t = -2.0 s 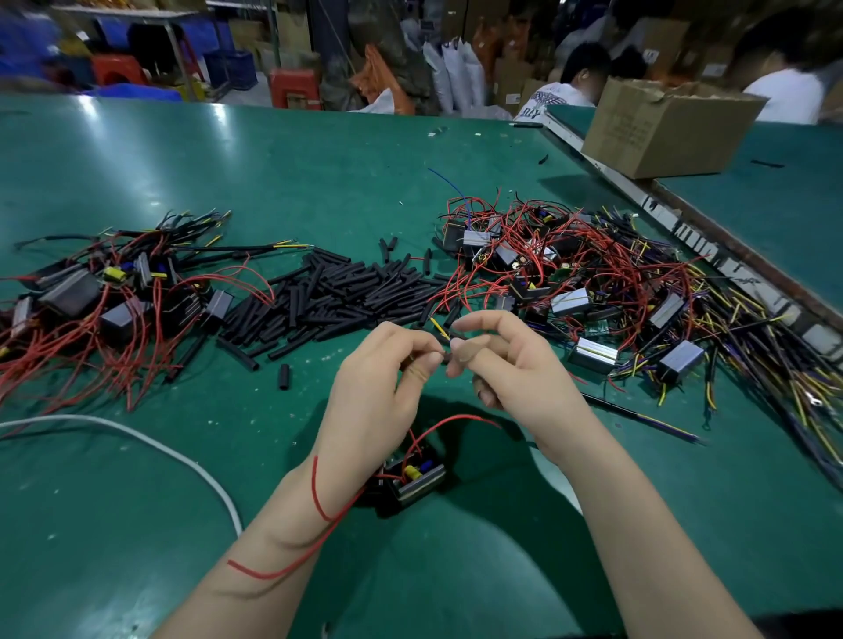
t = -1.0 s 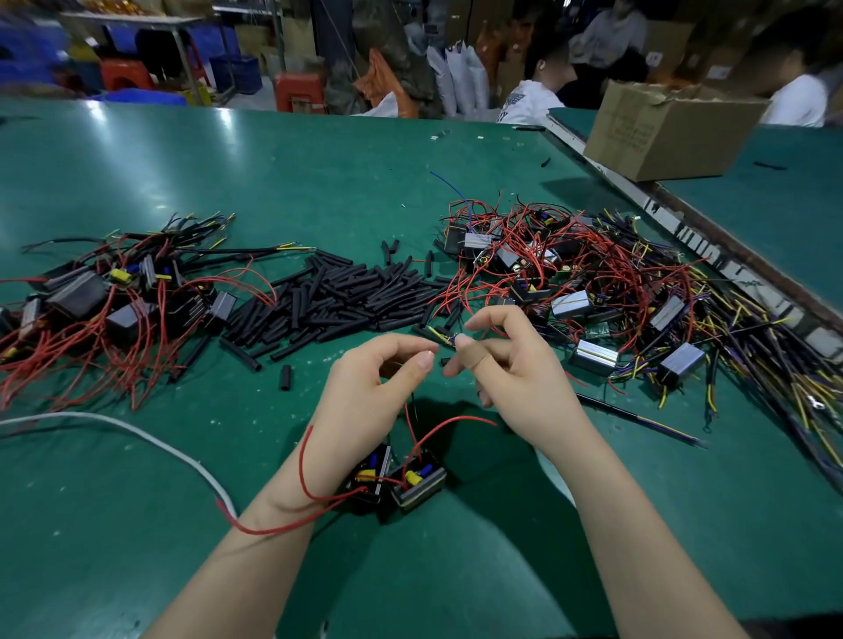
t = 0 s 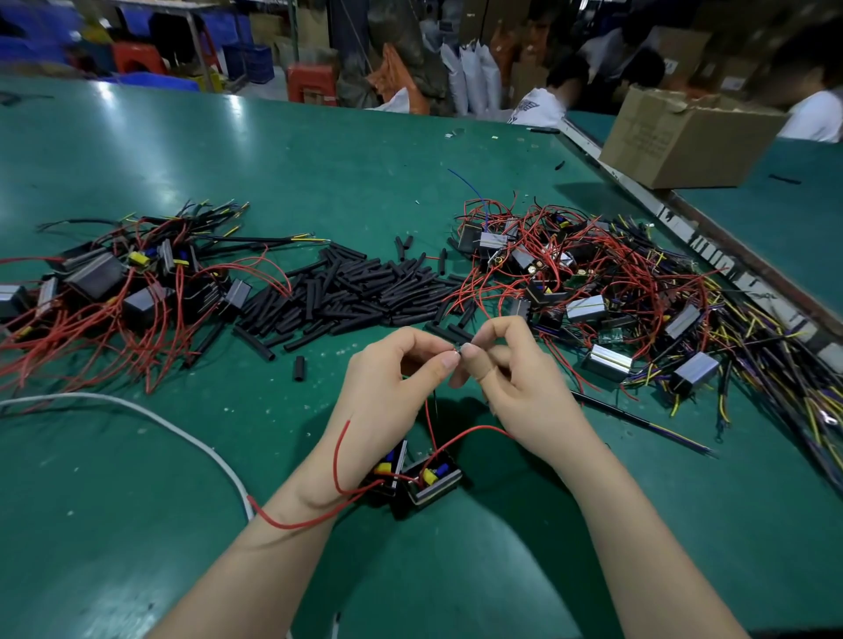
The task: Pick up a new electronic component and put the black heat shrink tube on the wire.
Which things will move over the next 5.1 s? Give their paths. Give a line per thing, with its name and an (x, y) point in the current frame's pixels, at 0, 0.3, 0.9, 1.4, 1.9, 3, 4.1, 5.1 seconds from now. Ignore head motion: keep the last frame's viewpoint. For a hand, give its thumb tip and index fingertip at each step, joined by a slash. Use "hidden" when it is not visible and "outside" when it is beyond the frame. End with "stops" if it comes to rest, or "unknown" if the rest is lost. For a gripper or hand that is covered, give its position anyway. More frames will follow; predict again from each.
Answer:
pair of electronic modules with red wires: (415, 480) (414, 476) (416, 472) (423, 476) (424, 475) (401, 494) (397, 478) (424, 477)
black cable with yellow and blue leads: (502, 369) (469, 347) (468, 345) (498, 358) (499, 362) (492, 362) (502, 368) (458, 342)
left hand: (454, 354)/(456, 357) (451, 352)/(456, 360) (450, 347)/(458, 348) (448, 349)/(457, 347) (451, 344)/(461, 338) (450, 361)/(457, 368) (448, 352)/(467, 354) (441, 342)/(450, 342)
right hand: (460, 345)/(476, 352) (462, 350)/(450, 326) (458, 354)/(453, 333) (468, 345)/(458, 336) (462, 349)/(473, 344) (468, 364)/(459, 347) (458, 348)/(471, 333) (457, 352)/(459, 346)

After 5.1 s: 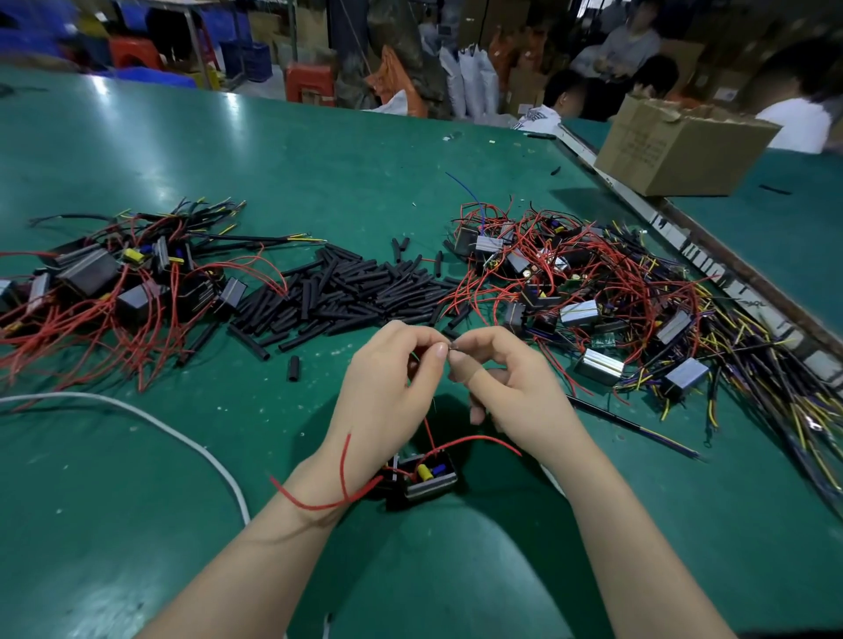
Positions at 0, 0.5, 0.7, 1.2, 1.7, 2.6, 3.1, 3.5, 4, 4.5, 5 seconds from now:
pair of electronic modules with red wires: (418, 480) (416, 481) (412, 477) (415, 481) (416, 481) (413, 470) (418, 468) (405, 463) (404, 452) (414, 443) (414, 431)
black cable with yellow and blue leads: (453, 345) (455, 348) (454, 344) (487, 373) (477, 362) (502, 362) (465, 347) (512, 360) (478, 346) (470, 343) (470, 337)
left hand: (437, 345)/(445, 346) (441, 348)/(450, 352) (437, 342)/(449, 347) (434, 341)/(443, 346) (444, 349)/(458, 331) (444, 342)/(459, 340) (451, 354)/(457, 348) (438, 348)/(439, 341) (446, 350)/(454, 368) (456, 346)/(457, 368) (444, 335)/(445, 361)
right hand: (452, 355)/(454, 350) (460, 345)/(453, 353) (460, 348)/(460, 345) (453, 351)/(444, 338) (458, 350)/(454, 346) (459, 346)/(449, 354) (477, 334)/(457, 342) (467, 349)/(457, 352) (492, 324)/(473, 326) (479, 332)/(473, 340) (485, 324)/(483, 333)

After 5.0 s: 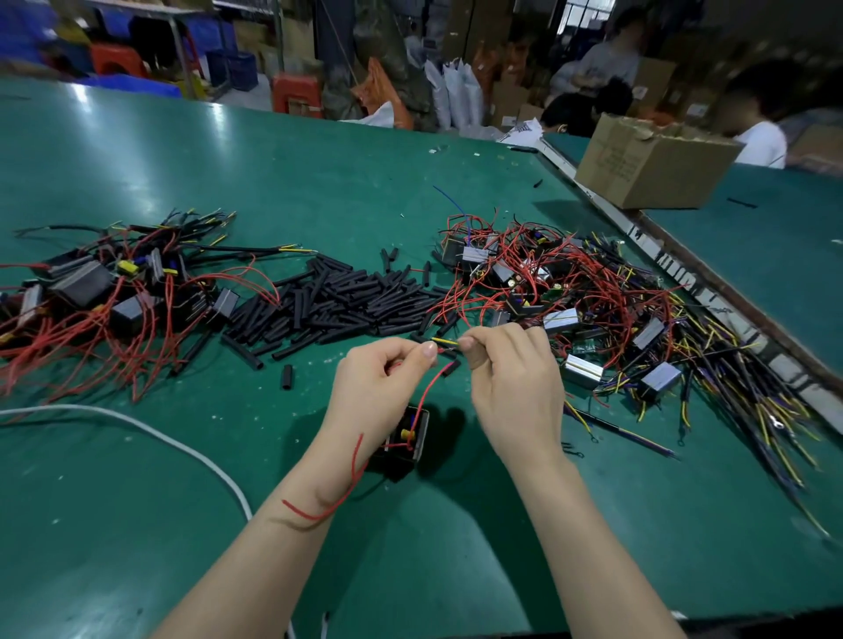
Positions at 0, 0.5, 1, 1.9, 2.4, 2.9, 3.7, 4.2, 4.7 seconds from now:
pair of electronic modules with red wires: (406, 435) (360, 420) (383, 409) (381, 414) (384, 438) (376, 448) (366, 441) (370, 448) (373, 459)
black cable with yellow and blue leads: (458, 344) (447, 347) (520, 396) (445, 332) (436, 334) (456, 346) (479, 365) (458, 375) (447, 351)
left hand: (434, 342)/(435, 367) (433, 342)/(421, 357) (453, 320)/(436, 337) (417, 318)/(427, 322) (435, 341)/(422, 368) (445, 344)/(441, 370) (424, 343)/(435, 349) (420, 345)/(420, 346) (429, 354)/(424, 363)
right hand: (472, 331)/(470, 340) (464, 334)/(463, 339) (486, 314)/(473, 320) (443, 337)/(452, 319) (460, 356)/(435, 331) (485, 353)/(454, 333) (461, 342)/(452, 327) (438, 353)/(442, 351) (456, 345)/(457, 348)

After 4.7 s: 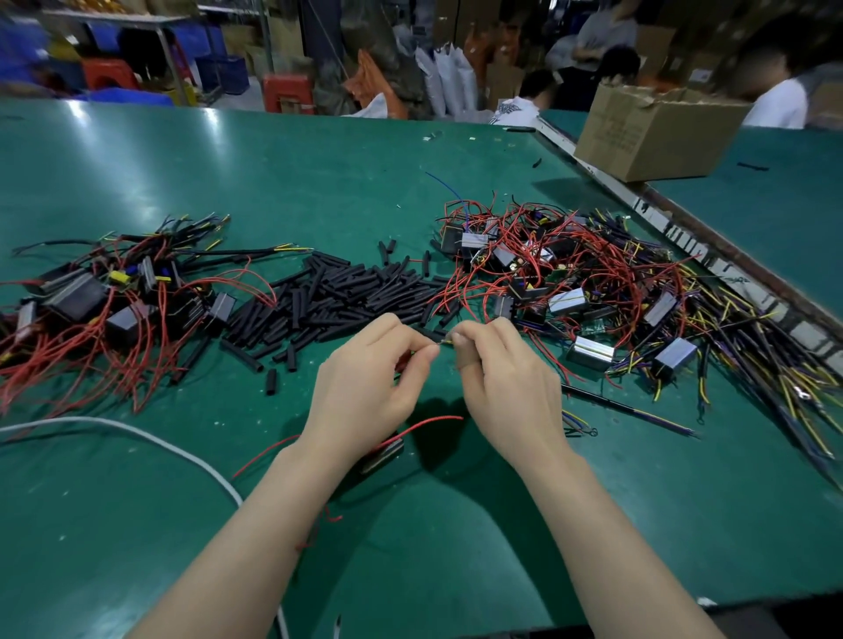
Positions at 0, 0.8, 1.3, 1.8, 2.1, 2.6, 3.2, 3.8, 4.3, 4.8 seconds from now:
pair of electronic modules with red wires: (379, 456) (374, 459) (380, 457) (378, 457) (362, 452) (365, 460) (375, 467) (372, 456) (375, 454) (384, 451)
black cable with yellow and blue leads: (449, 340) (467, 357) (469, 352) (475, 365) (437, 340) (442, 324) (459, 323) (468, 316) (469, 316) (476, 318)
left hand: (430, 344)/(426, 353) (427, 345)/(432, 348) (430, 344)/(440, 348) (425, 340)/(438, 346) (406, 335)/(415, 347) (420, 348)/(429, 337) (435, 348)/(442, 358) (428, 341)/(436, 344) (429, 339)/(437, 334) (430, 340)/(433, 343)
right hand: (458, 333)/(459, 336) (455, 339)/(447, 332) (455, 341)/(443, 326) (453, 343)/(434, 329) (463, 355)/(437, 351) (449, 345)/(432, 340) (450, 338)/(442, 341) (462, 327)/(449, 320) (456, 337)/(447, 335) (463, 333)/(451, 313)

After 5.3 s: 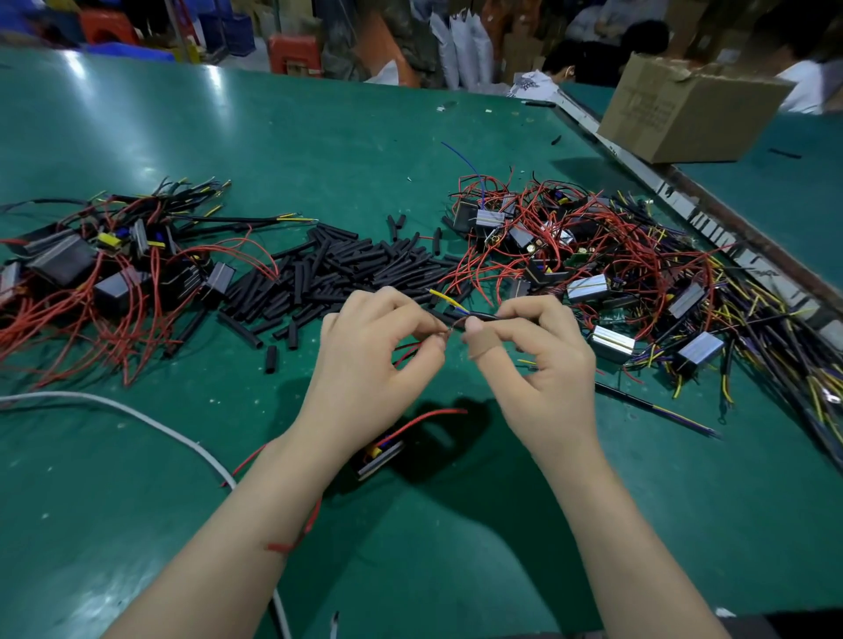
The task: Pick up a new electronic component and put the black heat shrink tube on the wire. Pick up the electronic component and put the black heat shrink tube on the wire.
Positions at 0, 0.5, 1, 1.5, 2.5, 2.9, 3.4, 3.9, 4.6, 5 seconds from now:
pair of electronic modules with red wires: (377, 458) (377, 453) (371, 461) (380, 460) (420, 421) (425, 402) (411, 358) (408, 381) (415, 408) (453, 396)
black cable with yellow and blue leads: (482, 316) (497, 341) (502, 351) (509, 349) (541, 340) (528, 301) (527, 333) (562, 377) (565, 372) (514, 225)
left hand: (442, 335)/(440, 342) (437, 321)/(442, 329) (438, 309)/(442, 321) (443, 319)/(457, 327) (448, 332)/(458, 334) (426, 331)/(426, 295) (413, 299)/(431, 298) (471, 245)/(455, 292) (462, 282)/(459, 316) (480, 267)/(484, 284)
right hand: (473, 320)/(466, 336) (471, 327)/(461, 300) (479, 330)/(460, 302) (484, 324)/(470, 303) (512, 305)/(503, 301) (512, 301)/(534, 274) (495, 312)/(485, 293) (495, 263)/(496, 273) (492, 280)/(484, 272) (505, 182)/(532, 214)

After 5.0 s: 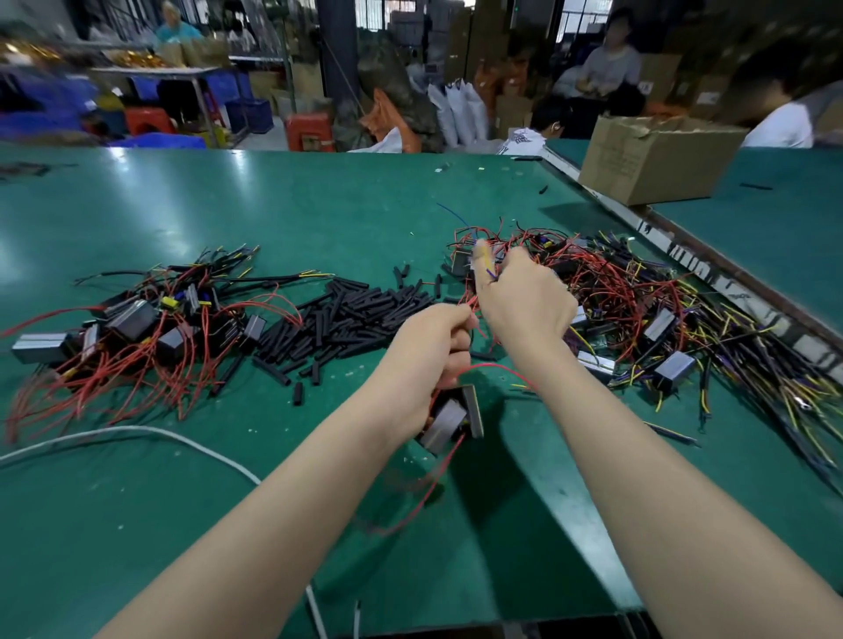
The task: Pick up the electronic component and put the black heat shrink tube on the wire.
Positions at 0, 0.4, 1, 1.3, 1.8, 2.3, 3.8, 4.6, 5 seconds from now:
pair of electronic modules with red wires: (450, 419) (491, 446) (414, 441) (383, 446) (380, 448) (356, 450) (366, 454) (358, 462) (356, 473)
black cable with yellow and blue leads: (493, 275) (481, 301) (470, 319) (465, 371) stops
black heat shrink tube: hidden hidden hidden hidden hidden (434, 346) (439, 299) (442, 321) (443, 325)
left hand: (467, 311)/(468, 325) (479, 311)/(480, 342) (441, 314)/(442, 351) (421, 333)/(437, 355) (422, 335)/(434, 354) (382, 340)/(402, 327) (414, 360)/(424, 346) (411, 351)/(420, 356) (414, 353)/(424, 360)
right hand: (485, 240)/(513, 263) (468, 263)/(486, 273) (453, 313)/(478, 301) (452, 322)/(443, 298) (434, 312)/(447, 331) (426, 330)/(433, 334) (451, 270)/(459, 261) (456, 285)/(464, 274) (459, 293)/(471, 286)

